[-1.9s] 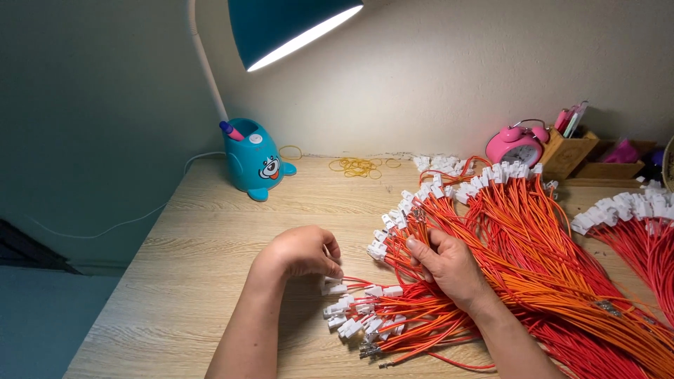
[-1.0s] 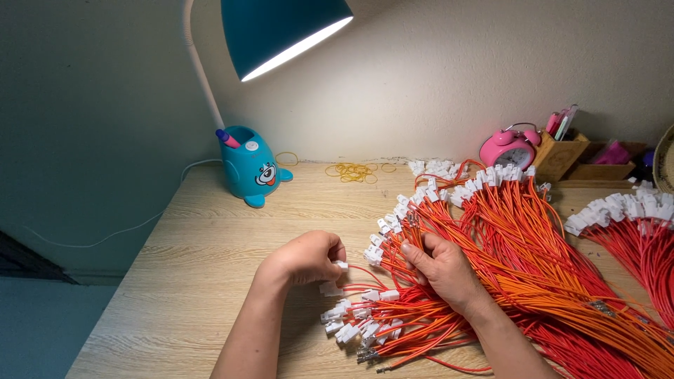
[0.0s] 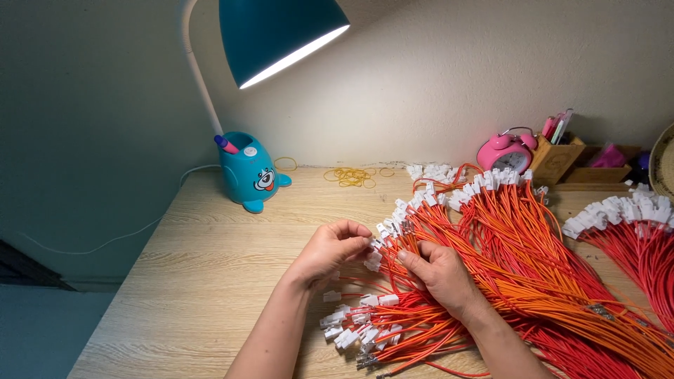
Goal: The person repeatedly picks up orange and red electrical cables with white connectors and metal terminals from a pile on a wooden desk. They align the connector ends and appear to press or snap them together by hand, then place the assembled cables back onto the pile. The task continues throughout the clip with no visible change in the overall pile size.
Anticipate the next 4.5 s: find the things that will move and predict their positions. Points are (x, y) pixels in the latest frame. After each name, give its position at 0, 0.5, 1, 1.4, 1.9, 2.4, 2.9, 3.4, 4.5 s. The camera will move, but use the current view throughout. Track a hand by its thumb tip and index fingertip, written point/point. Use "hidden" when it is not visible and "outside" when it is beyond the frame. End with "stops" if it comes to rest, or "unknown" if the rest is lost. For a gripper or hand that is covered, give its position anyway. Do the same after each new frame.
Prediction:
bunch of orange wires with metal terminals: (414, 246) (418, 241) (423, 240) (430, 242) (432, 241) (430, 242) (428, 243) stops
red cable with white connector: (374, 244) (376, 240) (380, 241) (383, 242) (386, 242) (389, 244) (393, 247) (384, 239) hidden
left hand: (369, 242)/(367, 238) (372, 245)/(372, 233) (377, 245)/(380, 232) (380, 246)/(385, 232) (385, 240)/(387, 227) (386, 242)/(389, 230) (390, 245)/(393, 233) (381, 240)/(387, 233) (345, 272)/(344, 253)
right hand: (401, 254)/(403, 267) (405, 250)/(412, 266) (407, 249)/(414, 262) (408, 251)/(413, 258) (399, 250)/(403, 250) (401, 250)/(405, 252) (401, 250)/(404, 251) (409, 244)/(400, 243) (407, 247)/(407, 247)

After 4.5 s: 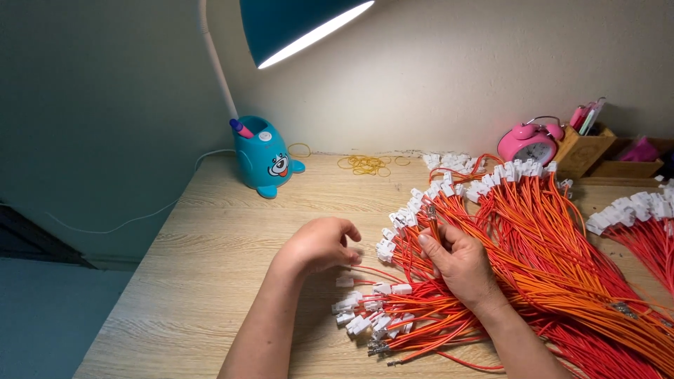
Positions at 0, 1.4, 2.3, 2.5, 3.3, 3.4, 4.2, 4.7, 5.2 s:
left hand: (357, 260)/(356, 241) (388, 227)/(392, 213) (396, 228)/(398, 213) (400, 227)/(399, 217) (390, 227)/(393, 216) (385, 218)/(390, 207) (402, 224)/(405, 218) (372, 246)/(378, 230) (350, 292)/(345, 274)
right hand: (421, 237)/(421, 237) (423, 237)/(424, 250) (424, 237)/(422, 244) (424, 238)/(425, 244) (424, 238)/(421, 229) (423, 239)/(427, 227) (425, 237)/(423, 236) (416, 241)/(417, 249) (421, 238)/(425, 254)

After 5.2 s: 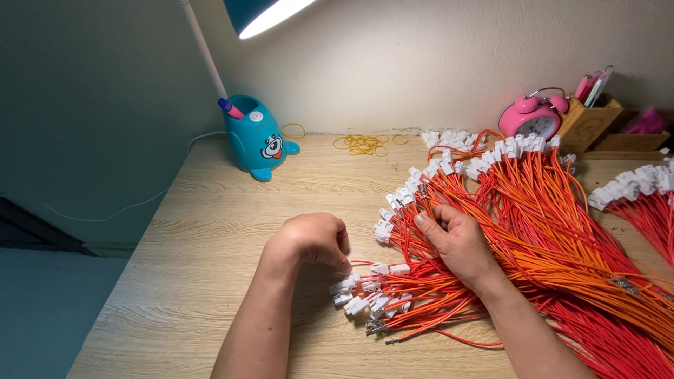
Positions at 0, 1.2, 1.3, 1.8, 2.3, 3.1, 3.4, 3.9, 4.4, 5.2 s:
red cable with white connector: (343, 270) (384, 211) (385, 211) (390, 210) (391, 208) (401, 211) (392, 205) (409, 200) (386, 232) hidden
left hand: (347, 273)/(342, 255) (382, 210)/(381, 202) (383, 211)/(382, 202) (385, 210)/(386, 200) (388, 212)/(387, 197) (402, 213)/(402, 200) (396, 213)/(395, 199) (410, 202)/(409, 194) (393, 228)/(385, 224) (399, 274)/(401, 268)
right hand: (420, 217)/(424, 234) (413, 223)/(414, 233) (414, 226)/(415, 234) (417, 228)/(417, 236) (413, 227)/(414, 235) (414, 219)/(415, 225) (416, 215)/(414, 221) (411, 226)/(408, 225) (415, 220)/(414, 224) (422, 215)/(419, 223)

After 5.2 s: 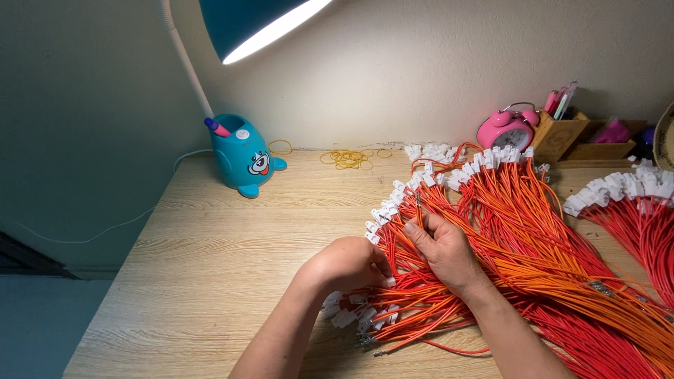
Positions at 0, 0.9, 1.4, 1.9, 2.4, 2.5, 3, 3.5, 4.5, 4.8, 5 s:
bunch of orange wires with metal terminals: (420, 217) (419, 236) (436, 242) (428, 238) (425, 240) (424, 238) (421, 240) (419, 244) (416, 235) stops
red cable with white connector: (389, 282) (389, 255) (383, 244) (385, 246) (386, 246) (386, 246) (387, 245) (390, 248) (383, 241) hidden hidden
left hand: (386, 285)/(388, 278) (385, 252)/(392, 259) (379, 241)/(389, 245) (383, 243)/(390, 248) (383, 244)/(390, 241) (384, 243)/(390, 239) (385, 245)/(391, 240) (387, 246)/(393, 240) (403, 282)/(388, 280) (399, 282)/(380, 280) (403, 278)/(386, 277)
right hand: (406, 225)/(404, 233) (411, 245)/(405, 254) (424, 250)/(442, 269) (417, 246)/(419, 261) (408, 247)/(413, 266) (412, 247)/(413, 261) (410, 247)/(409, 259) (402, 249)/(403, 258) (410, 242)/(401, 243) stops

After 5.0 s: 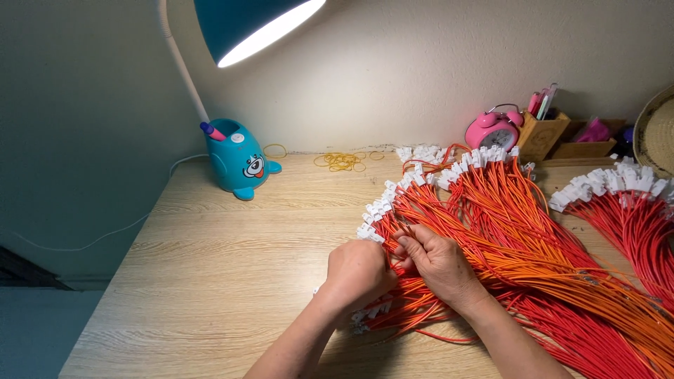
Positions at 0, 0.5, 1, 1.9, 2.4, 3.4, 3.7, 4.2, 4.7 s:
bunch of orange wires with metal terminals: (406, 232) (423, 224) (425, 235) (419, 239) (425, 240) (421, 238) (419, 234) (394, 257) (393, 253)
left hand: (395, 272)/(378, 272) (394, 239)/(393, 239) (376, 243)/(378, 240) (377, 236)/(373, 231) (377, 246)/(377, 231) (389, 253)/(386, 231) (380, 249)/(381, 236) (372, 235)/(369, 231) (369, 264)/(363, 262)
right hand: (401, 238)/(393, 240) (412, 227)/(412, 226) (406, 234)/(399, 243) (398, 244)/(397, 251) (404, 252)/(405, 256) (397, 251)/(397, 253) (404, 245)/(403, 241) (391, 262)/(396, 263) (396, 246)/(388, 251)

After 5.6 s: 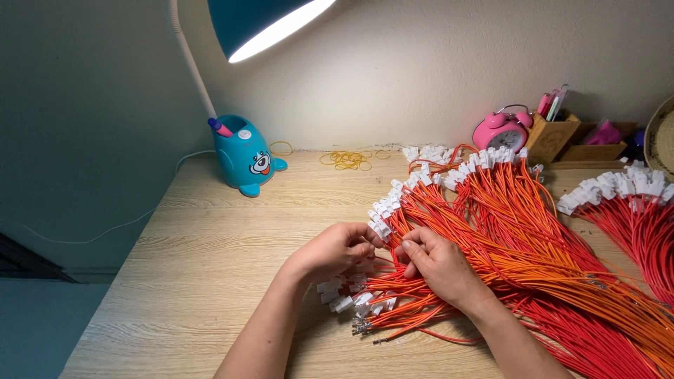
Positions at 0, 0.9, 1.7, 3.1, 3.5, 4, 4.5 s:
red cable with white connector: (368, 249) (375, 238) (380, 236) (381, 227) stops
left hand: (377, 252)/(388, 253) (374, 243)/(383, 230) (380, 241)/(386, 228) (383, 232)/(384, 223) (374, 230)/(378, 225) (377, 243)/(382, 242) (376, 243)/(380, 243)
right hand: (403, 244)/(396, 246) (406, 249)/(404, 259) (406, 242)/(403, 252) (386, 270)/(381, 260) (384, 264)/(387, 263) (382, 292)/(377, 262) (383, 308)/(380, 285)

